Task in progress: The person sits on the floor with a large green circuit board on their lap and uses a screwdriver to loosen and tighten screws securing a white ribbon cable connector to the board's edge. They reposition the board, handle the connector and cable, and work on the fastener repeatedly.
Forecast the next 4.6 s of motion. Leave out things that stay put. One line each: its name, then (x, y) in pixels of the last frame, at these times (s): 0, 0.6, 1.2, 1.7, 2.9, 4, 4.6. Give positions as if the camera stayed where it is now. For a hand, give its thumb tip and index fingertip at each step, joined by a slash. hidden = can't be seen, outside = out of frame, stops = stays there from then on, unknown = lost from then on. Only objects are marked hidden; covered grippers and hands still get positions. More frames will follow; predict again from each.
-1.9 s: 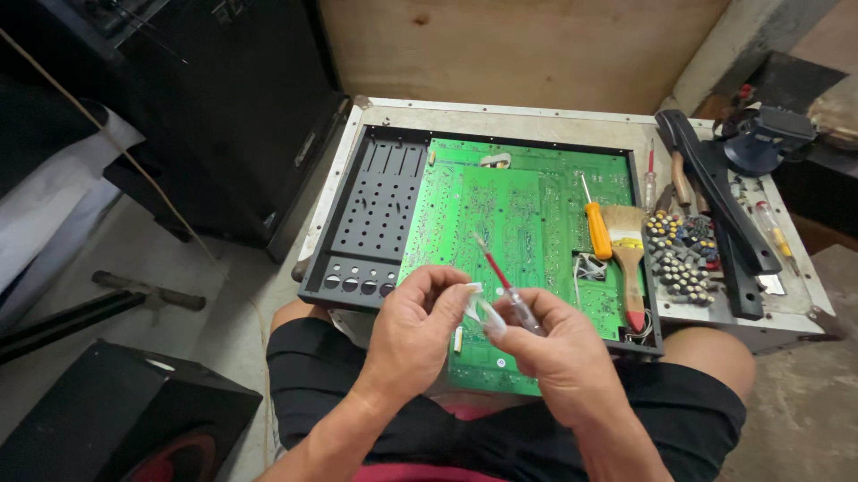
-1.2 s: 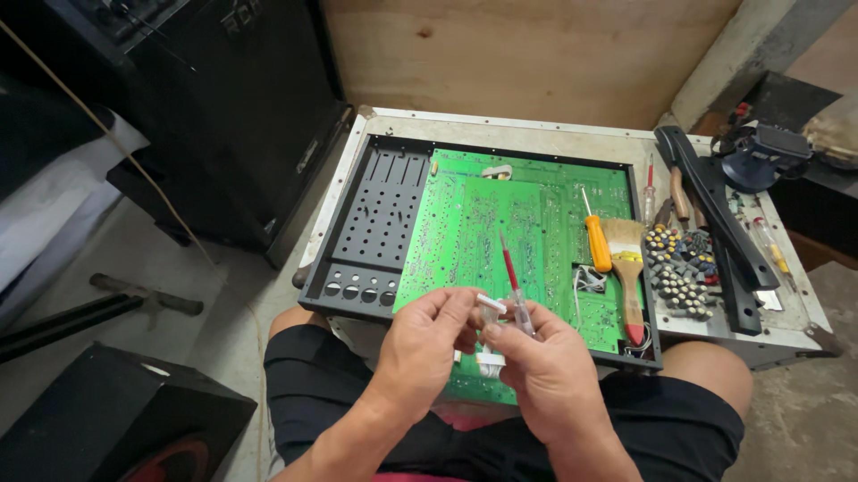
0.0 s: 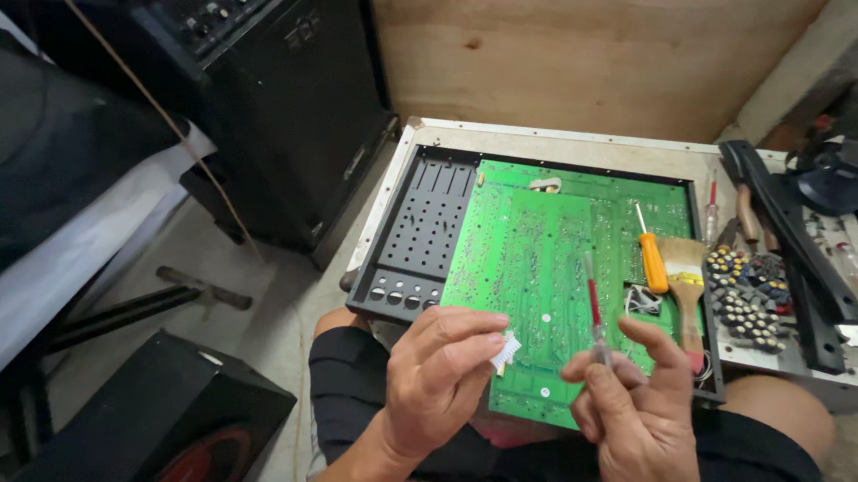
clear and red tester screwdriver: (601, 348) outside outside outside outside outside (515, 428)
short white ribbon cable with connectors: (504, 351) (528, 418) (519, 462) (510, 468) (493, 424) (507, 452) (435, 361)
left hand: (497, 349)/(495, 338) (520, 421)/(520, 407) (527, 438)/(534, 445) (513, 450)/(523, 450) (492, 413)/(498, 411) (508, 439)/(515, 437) (437, 355)/(440, 353)
right hand: (595, 372)/(617, 327) outside/(688, 467) outside/(603, 461) outside/(581, 481) (564, 454)/(560, 446) (565, 480)/(569, 475) (468, 388)/(476, 385)

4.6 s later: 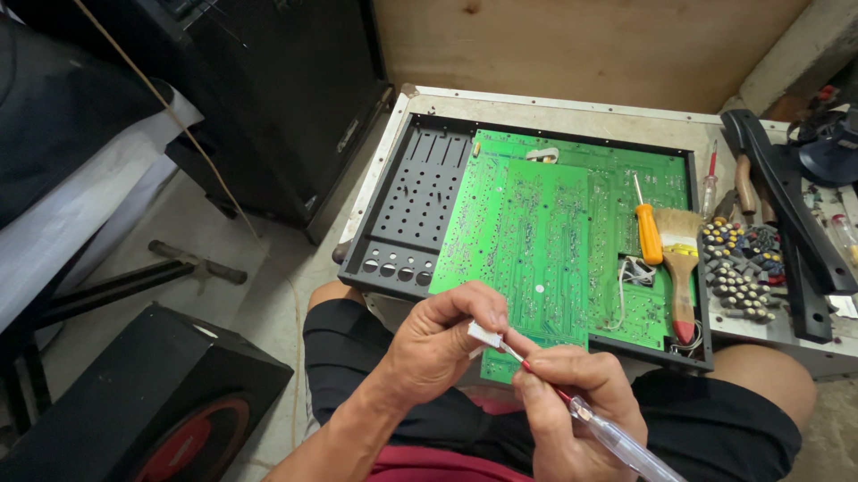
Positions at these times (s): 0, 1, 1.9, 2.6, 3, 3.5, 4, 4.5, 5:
clear and red tester screwdriver: (603, 430) (607, 407) outside outside (626, 468) (630, 461) (639, 477) outside outside
short white ribbon cable with connectors: (483, 339) (478, 327) (529, 395) (534, 410) (506, 385) (507, 383) (501, 385) (522, 410) (503, 403)
left hand: (485, 330)/(489, 328) (479, 321)/(484, 322) (528, 386)/(539, 386) (533, 399)/(542, 402) (506, 377)/(513, 379) (507, 375)/(514, 377) (495, 378)/(510, 374) (519, 406)/(528, 402) (503, 398)/(510, 396)
right hand: (527, 373)/(541, 370) (531, 363)/(538, 358) (579, 434)/(595, 427) (595, 448)/(600, 442) (548, 418)/(558, 410) (555, 422)/(561, 417) (563, 424)/(571, 417) (567, 449)/(580, 441) (557, 442)/(565, 434)

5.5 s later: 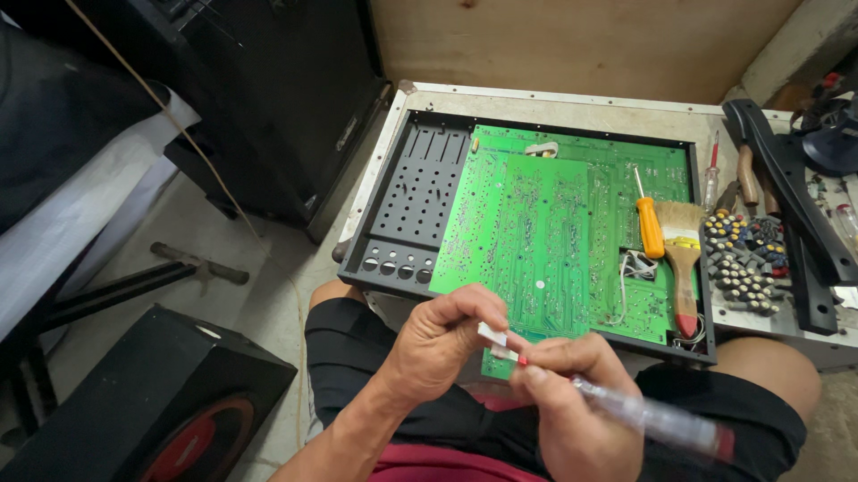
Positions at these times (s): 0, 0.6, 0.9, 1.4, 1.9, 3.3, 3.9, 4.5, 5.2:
clear and red tester screwdriver: (610, 400) (611, 423) (604, 419) (584, 406) (572, 379) (534, 366) (512, 362) (511, 342) (529, 331)
short white ribbon cable with connectors: (491, 336) (489, 350) (490, 343) (482, 331) (463, 314) (436, 307) (413, 299) stops
left hand: (491, 328)/(498, 329) (490, 336)/(499, 338) (488, 327)/(498, 333) (479, 321)/(491, 326) (458, 302)/(468, 305) (428, 298)/(450, 289) (408, 284)/(419, 290) (404, 279)/(414, 282) (408, 283)/(418, 288)
right hand: (534, 371)/(540, 363) (540, 378)/(549, 368) (531, 372)/(538, 363) (516, 362)/(522, 353) (505, 342)/(509, 336) (477, 328)/(482, 321) (452, 320)/(457, 311) (456, 307)/(457, 305) (466, 313)/(467, 308)

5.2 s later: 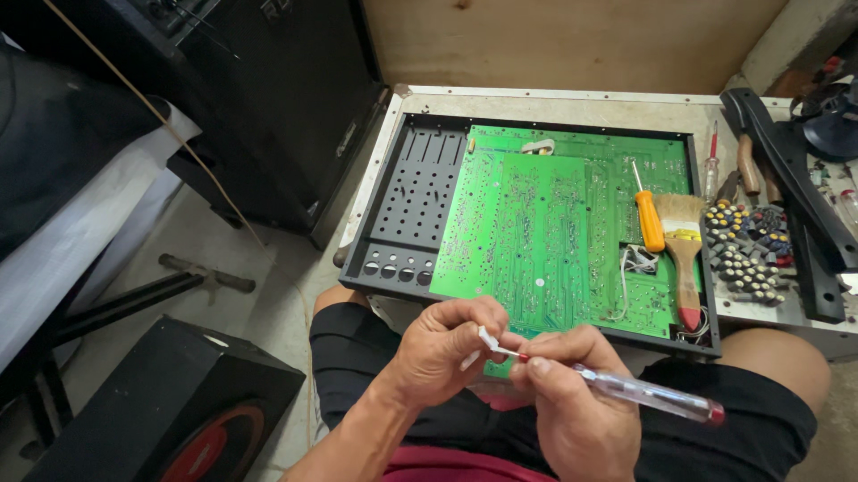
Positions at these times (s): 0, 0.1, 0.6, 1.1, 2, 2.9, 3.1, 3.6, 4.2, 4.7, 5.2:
clear and red tester screwdriver: (606, 383) (605, 388) (608, 407) (615, 414) (608, 377) (592, 369) (616, 356) (660, 379) (616, 360) (597, 357) (571, 378)
short white ribbon cable with connectors: (481, 345) (481, 344) (479, 345) (497, 352) (482, 323) (518, 321) (515, 327) (544, 317) (480, 322) (486, 325) (466, 327)
left hand: (478, 334)/(487, 338) (476, 329)/(489, 333) (472, 322)/(497, 325) (490, 329)/(509, 329) (478, 304)/(493, 301) (509, 296)/(513, 306) (491, 292)/(508, 306) (525, 356)/(525, 318) (426, 278)/(468, 267) (449, 290)/(480, 284) (444, 272)/(469, 273)
right hand: (537, 362)/(537, 356) (545, 362)/(544, 357) (538, 361)/(543, 344) (545, 370)/(545, 356) (546, 342)/(550, 332) (522, 325)/(541, 307) (545, 318)/(566, 305) (572, 329)/(594, 311) (540, 342)/(539, 315) (529, 348)/(527, 320) (484, 379)/(506, 339)

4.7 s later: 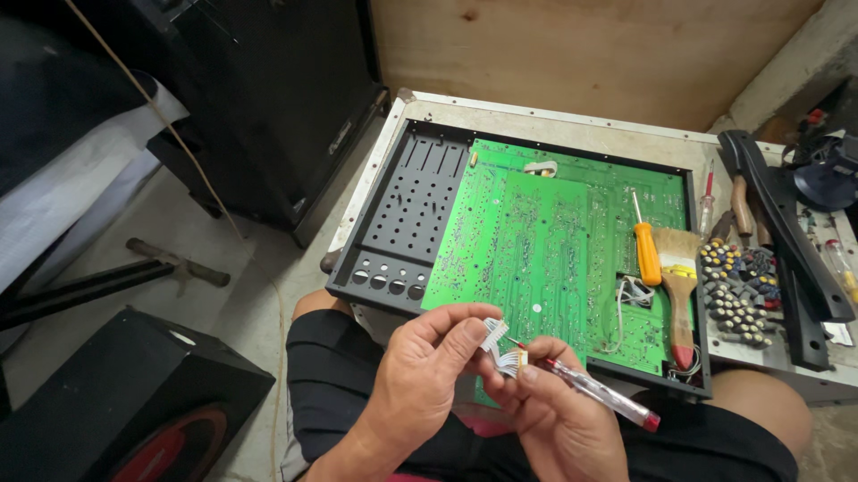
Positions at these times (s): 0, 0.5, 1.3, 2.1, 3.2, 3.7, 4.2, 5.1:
clear and red tester screwdriver: (582, 383) (561, 398) (567, 395) (611, 383) (615, 404) (579, 415) (542, 403) (589, 383)
short white ribbon cable with connectors: (499, 352) (481, 352) (486, 344) (507, 312) (531, 352) (522, 351) (517, 362) (563, 334)
left hand: (476, 326)/(498, 320) (469, 308)/(487, 309) (465, 306)/(484, 305) (486, 336)/(491, 300) (499, 340)/(506, 331) (502, 354)/(509, 335) (500, 360)/(507, 341) (494, 329)/(497, 329)
right hand: (530, 372)/(528, 349) (493, 394)/(511, 363) (505, 375)/(529, 354) (565, 344)/(573, 327) (556, 369)/(560, 352) (532, 382)/(544, 370) (525, 384)/(540, 351) (559, 351)/(571, 334)

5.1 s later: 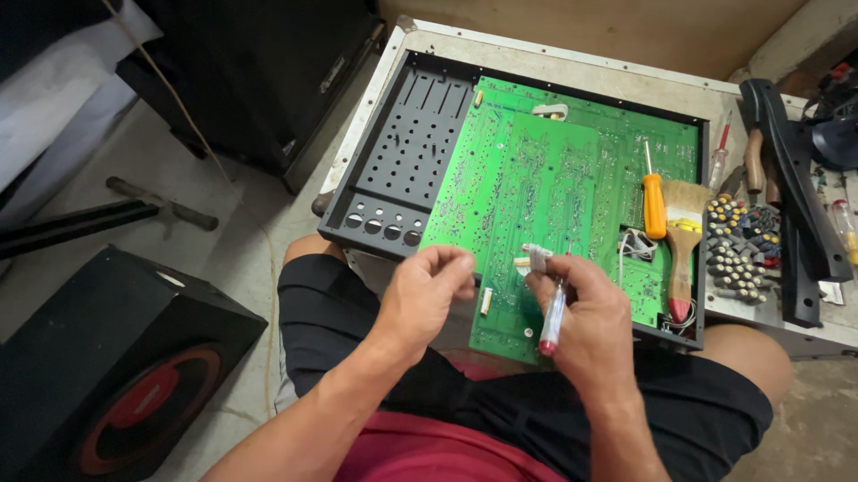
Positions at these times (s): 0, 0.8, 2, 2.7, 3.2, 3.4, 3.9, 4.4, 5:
clear and red tester screwdriver: (556, 305) (610, 308) (646, 331) (610, 312) (662, 287) (617, 273) (763, 297) (524, 430) (505, 422)
short white ribbon cable with connectors: (535, 260) (556, 279) (556, 279) (569, 276) (611, 250) (581, 262) (614, 253) stops
narrow green circuit board: (539, 238) (539, 238) (550, 235) (547, 235) (529, 224) (528, 228) (533, 217) (542, 216) (528, 214)
left hand: (470, 258)/(474, 258) (489, 290)/(496, 290) (497, 292)/(513, 298) (476, 273)/(516, 291) (441, 270)/(499, 286) (453, 274)/(510, 283) (456, 267)/(511, 278) (470, 272)/(525, 285) (469, 273)/(524, 288)
right hand: (530, 276)/(543, 261) (604, 288)/(612, 263) (604, 296)/(616, 288) (589, 280)/(605, 273) (632, 252)/(654, 254) (600, 255)/(625, 241) (746, 269)/(751, 241) (475, 412)/(498, 405) (487, 416)/(507, 401)

